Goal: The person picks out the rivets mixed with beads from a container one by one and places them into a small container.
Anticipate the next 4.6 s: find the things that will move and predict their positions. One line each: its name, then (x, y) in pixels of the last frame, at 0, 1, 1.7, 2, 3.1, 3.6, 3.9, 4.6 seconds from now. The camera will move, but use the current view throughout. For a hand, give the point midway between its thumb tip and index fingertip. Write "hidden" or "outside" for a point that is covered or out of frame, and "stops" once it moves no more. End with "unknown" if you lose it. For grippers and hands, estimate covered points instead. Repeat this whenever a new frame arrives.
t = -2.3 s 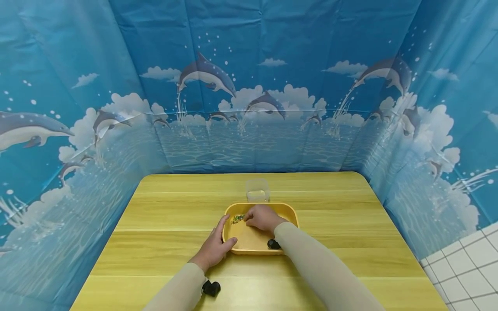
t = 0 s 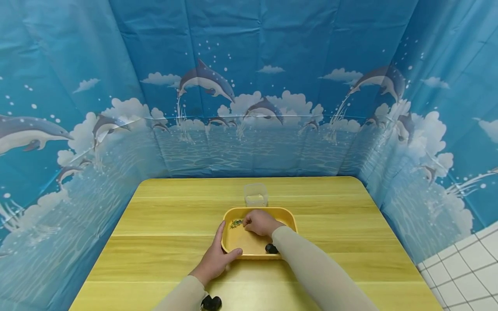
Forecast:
small metal rivet: hidden (243, 222) (244, 222) (245, 220) (248, 212) (249, 207) (250, 204) (254, 198)
right hand: (252, 228) (250, 227) (252, 224) (253, 222) (255, 214) (257, 208) (259, 204) (262, 198)

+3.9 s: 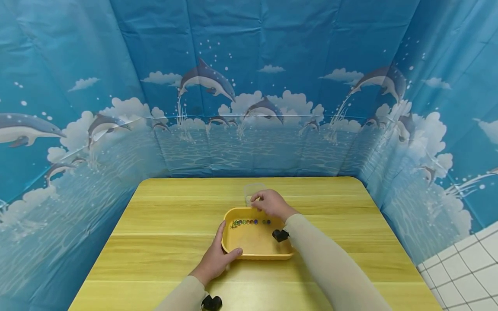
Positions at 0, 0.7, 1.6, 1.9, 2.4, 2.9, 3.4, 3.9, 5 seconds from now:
small metal rivet: (251, 203) (254, 198) (257, 193) (257, 192) (257, 192) hidden hidden hidden hidden
right hand: (259, 203) (262, 198) (265, 193) (265, 192) (265, 192) (265, 191) (256, 195) (247, 209) (247, 225)

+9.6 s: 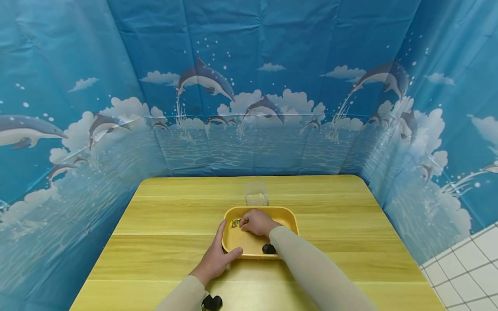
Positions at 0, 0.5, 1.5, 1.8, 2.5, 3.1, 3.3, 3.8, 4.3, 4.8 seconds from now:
small metal rivet: hidden hidden hidden (241, 228) (241, 224) (242, 219) (243, 215) (247, 206) (250, 198) (254, 193)
right hand: (248, 229) (248, 228) (249, 229) (249, 230) (249, 226) (251, 220) (251, 217) (255, 206) (258, 198) (261, 193)

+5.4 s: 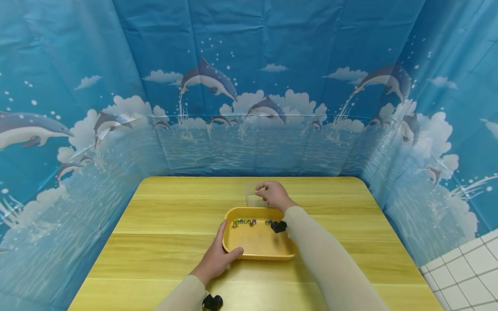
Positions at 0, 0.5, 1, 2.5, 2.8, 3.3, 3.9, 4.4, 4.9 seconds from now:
right hand: (263, 191) (263, 191) (263, 189) (244, 217) (244, 220) (245, 225) stops

